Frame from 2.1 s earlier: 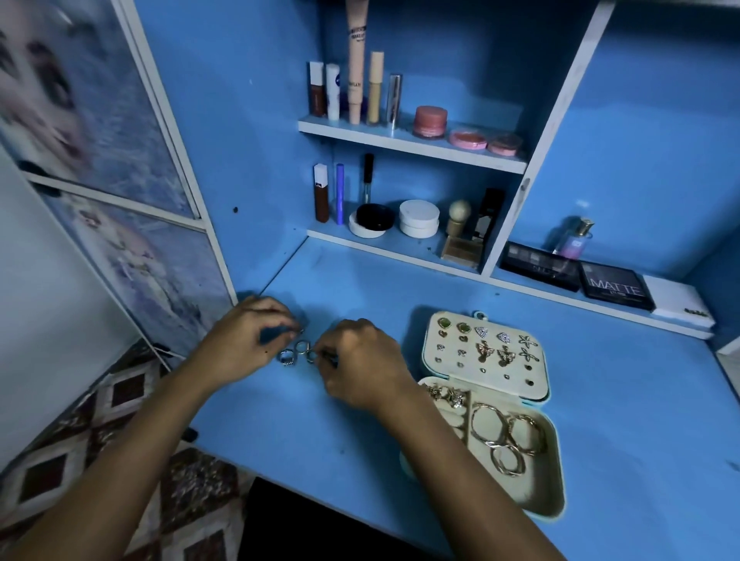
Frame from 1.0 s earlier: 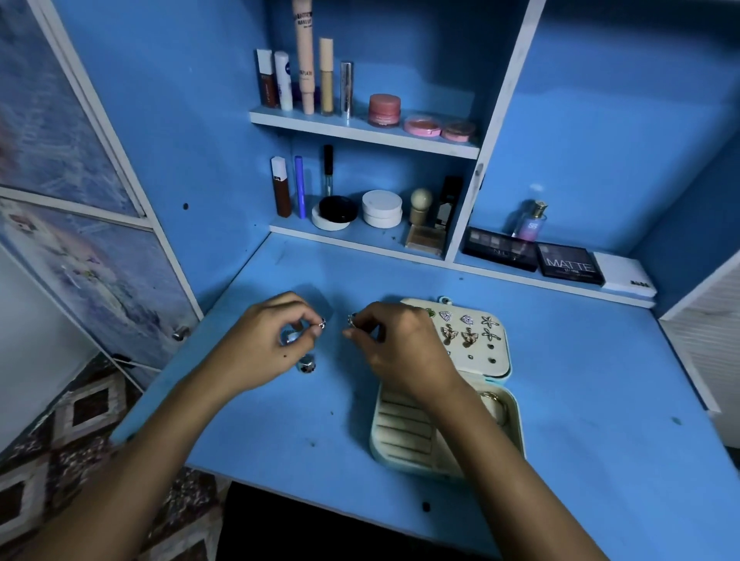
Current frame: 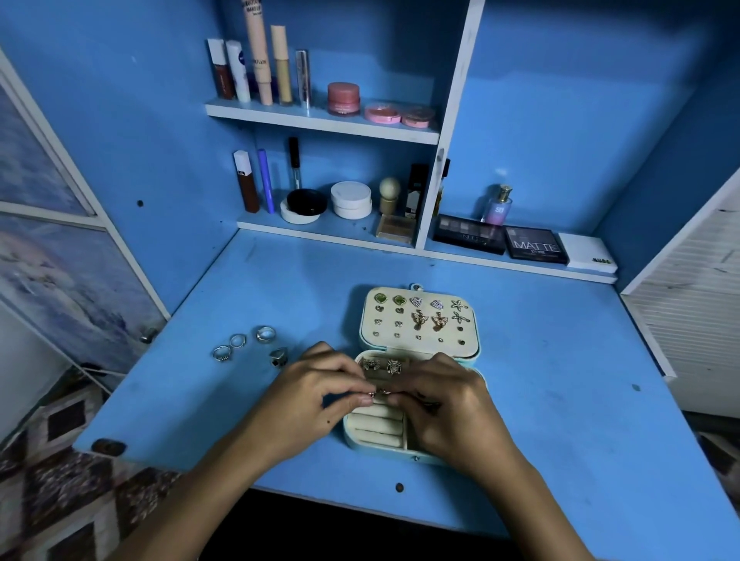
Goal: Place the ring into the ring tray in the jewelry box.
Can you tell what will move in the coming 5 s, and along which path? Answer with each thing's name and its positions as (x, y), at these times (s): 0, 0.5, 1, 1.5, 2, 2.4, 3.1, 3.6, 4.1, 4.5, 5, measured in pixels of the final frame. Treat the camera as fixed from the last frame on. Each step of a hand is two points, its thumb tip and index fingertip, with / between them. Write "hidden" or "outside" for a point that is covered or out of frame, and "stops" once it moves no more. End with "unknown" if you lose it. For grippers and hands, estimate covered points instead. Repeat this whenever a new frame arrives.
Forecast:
wide silver ring with dark stone: (265, 334) (265, 334) (265, 334) (265, 334) (265, 334) (265, 334) (265, 334) (263, 338) (266, 334) (266, 327) (313, 328)
chunky silver ring with dark pattern: (279, 357) (279, 357) (279, 357) (279, 357) (279, 357) (279, 357) (279, 357) (280, 353) (278, 356) (283, 350) (343, 322)
left hand: (376, 393)/(379, 387) (380, 384)/(378, 386) (379, 386)/(373, 384) (370, 395)/(370, 394) (367, 391)/(371, 392) (362, 384)/(363, 384) (256, 341)/(261, 318) (259, 349)/(269, 338) (263, 345)/(267, 334) (264, 336)/(263, 332) (315, 335)/(306, 336)
right hand: (392, 396)/(382, 380) (393, 396)/(379, 386) (392, 394)/(381, 385) (392, 384)/(381, 385) (392, 385)/(379, 379) (388, 382)/(382, 384) (285, 348)/(275, 342) (277, 354)/(269, 354) (278, 355)/(270, 347) (287, 344)/(282, 338) (340, 325)/(343, 321)

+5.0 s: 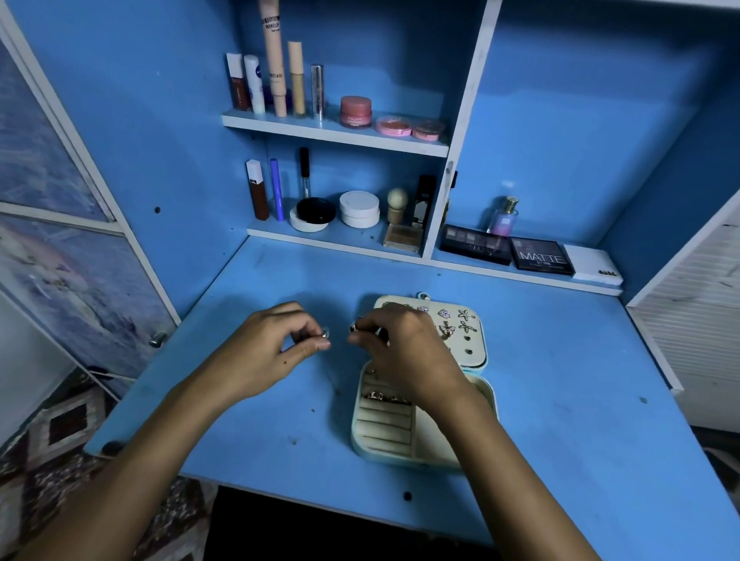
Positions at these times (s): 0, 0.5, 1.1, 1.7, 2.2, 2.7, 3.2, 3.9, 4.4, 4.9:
wide silver ring with dark stone: (324, 334) (356, 368) (370, 391) (373, 402) (376, 408) (376, 408) (378, 411) hidden hidden hidden
chunky silver ring with dark pattern: (353, 330) (413, 358) (404, 399) (401, 415) (399, 412) (393, 413) (387, 414) (393, 413) hidden hidden
left hand: (325, 342)/(317, 343) (366, 385)/(356, 379) (370, 410)/(374, 387) (382, 418)/(386, 399) (385, 419)/(391, 402) (382, 417)/(385, 406) (382, 415)/(385, 409) (376, 418)/(375, 421) (329, 372)/(330, 372) (242, 362)/(238, 351)
right hand: (350, 332)/(353, 329) (410, 371)/(415, 359) (405, 410)/(398, 385) (399, 423)/(391, 403) (398, 422)/(395, 406) (397, 420)/(392, 408) (388, 417)/(383, 407) (405, 418)/(393, 419) (376, 383)/(372, 386) (291, 338)/(273, 341)

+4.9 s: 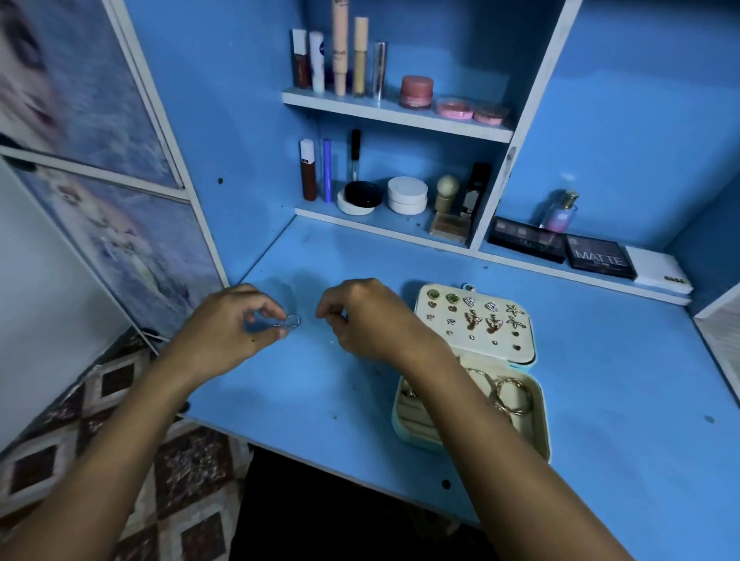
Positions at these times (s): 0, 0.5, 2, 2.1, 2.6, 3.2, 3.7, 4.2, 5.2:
ornate silver ring: (279, 326) (280, 331) (398, 335) (408, 342) (426, 403) (426, 423) (423, 425) stops
thin silver ring: (293, 320) (289, 324) (430, 321) (437, 324) (439, 400) (432, 426) stops
left hand: (288, 335)/(285, 323) (284, 342)/(280, 336) (394, 344)/(400, 333) (400, 349)/(410, 335) (425, 411)/(426, 398) (424, 421)/(424, 417) (419, 426)/(422, 421) (424, 413)/(425, 413) (415, 310)/(414, 299)
right hand: (336, 315)/(318, 317) (306, 319)/(288, 319) (438, 321)/(430, 316) (447, 330)/(440, 324) (453, 400)/(449, 393) (435, 426)/(438, 422) (439, 432)/(435, 429) (452, 415)/(444, 410) (537, 342)/(524, 348)

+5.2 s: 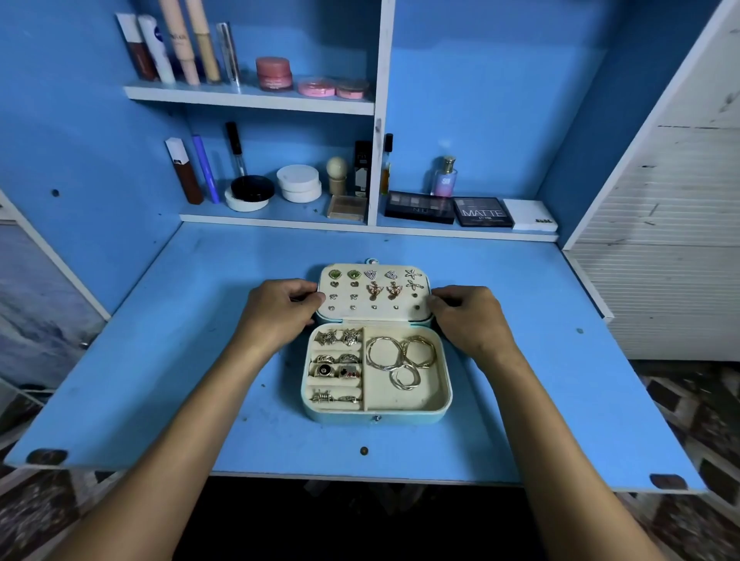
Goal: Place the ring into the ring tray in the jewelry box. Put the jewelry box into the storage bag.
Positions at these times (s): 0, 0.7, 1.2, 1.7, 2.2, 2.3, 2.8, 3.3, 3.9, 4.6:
mint green jewelry box: (376, 345) (380, 303) (382, 292) (383, 318) (382, 321) (382, 321) (382, 321) (382, 310) (384, 302) (386, 301)
left hand: (318, 293)/(317, 283) (328, 261)/(328, 250) (326, 257)/(318, 227) (314, 307)/(325, 281) (305, 330)/(333, 296) (315, 346)/(339, 300) (341, 363)/(343, 302) (341, 344)/(349, 285) (354, 333)/(348, 274) (387, 321)/(363, 277)
right hand: (434, 298)/(425, 306) (432, 266)/(429, 259) (442, 264)/(447, 245) (450, 311)/(447, 287) (456, 327)/(441, 305) (458, 335)/(435, 305) (454, 346)/(424, 308) (417, 357)/(427, 292) (417, 335)/(427, 281) (419, 333)/(431, 285)

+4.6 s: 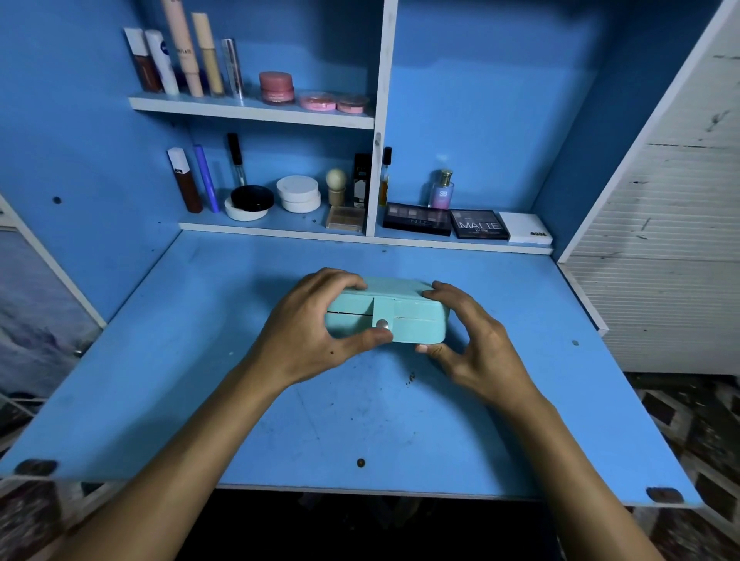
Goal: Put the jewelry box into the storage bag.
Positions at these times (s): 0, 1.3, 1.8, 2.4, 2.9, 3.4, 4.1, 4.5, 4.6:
mint green jewelry box: (384, 311) (379, 331) (376, 354) (378, 361) stops
left hand: (385, 331)/(362, 287) (345, 306)/(342, 279) (338, 319)/(338, 305) (332, 324)/(337, 300) (340, 101)/(343, 69) outside outside outside outside
right hand: (417, 344)/(429, 296) (420, 346)/(420, 309) (424, 325)/(420, 310) (431, 320)/(427, 303) (481, 114)/(477, 93) outside outside outside outside

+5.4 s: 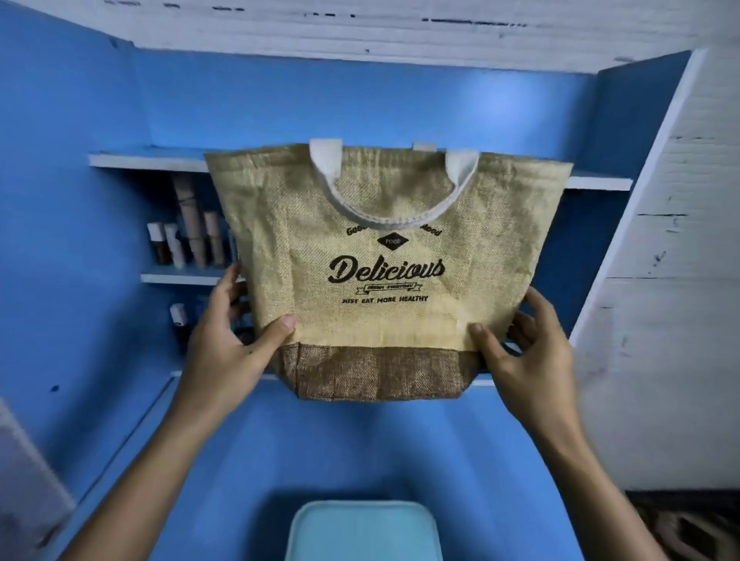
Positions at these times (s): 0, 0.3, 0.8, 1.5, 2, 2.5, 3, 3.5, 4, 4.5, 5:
mint green jewelry box: (363, 533) (363, 533) (363, 533) (363, 533) outside (352, 521) (358, 456) (376, 282) (382, 243) (356, 329) (361, 358)
burlap tote bag: (385, 273) (378, 342) (371, 392) (364, 409) (364, 409) (364, 409) (364, 409) (364, 409) (365, 401) (358, 409) (353, 416)
left hand: (295, 321)/(248, 261) (303, 383)/(269, 336) (302, 430)/(271, 385) outside/(315, 515) outside/(325, 527) (331, 506)/(332, 482) (294, 407)/(319, 407) (316, 318)/(317, 304) (335, 341)/(339, 325) (335, 368)/(336, 362) (335, 377)/(335, 371)
right hand: (474, 328)/(509, 287) (457, 383)/(486, 345) (443, 429)/(469, 397) (401, 557)/(398, 532) (400, 550)/(391, 538) outside/(368, 481) (363, 498)/(376, 426) (377, 330)/(408, 257) (378, 264)/(404, 211) (345, 341)/(360, 312) (365, 369)/(373, 353)

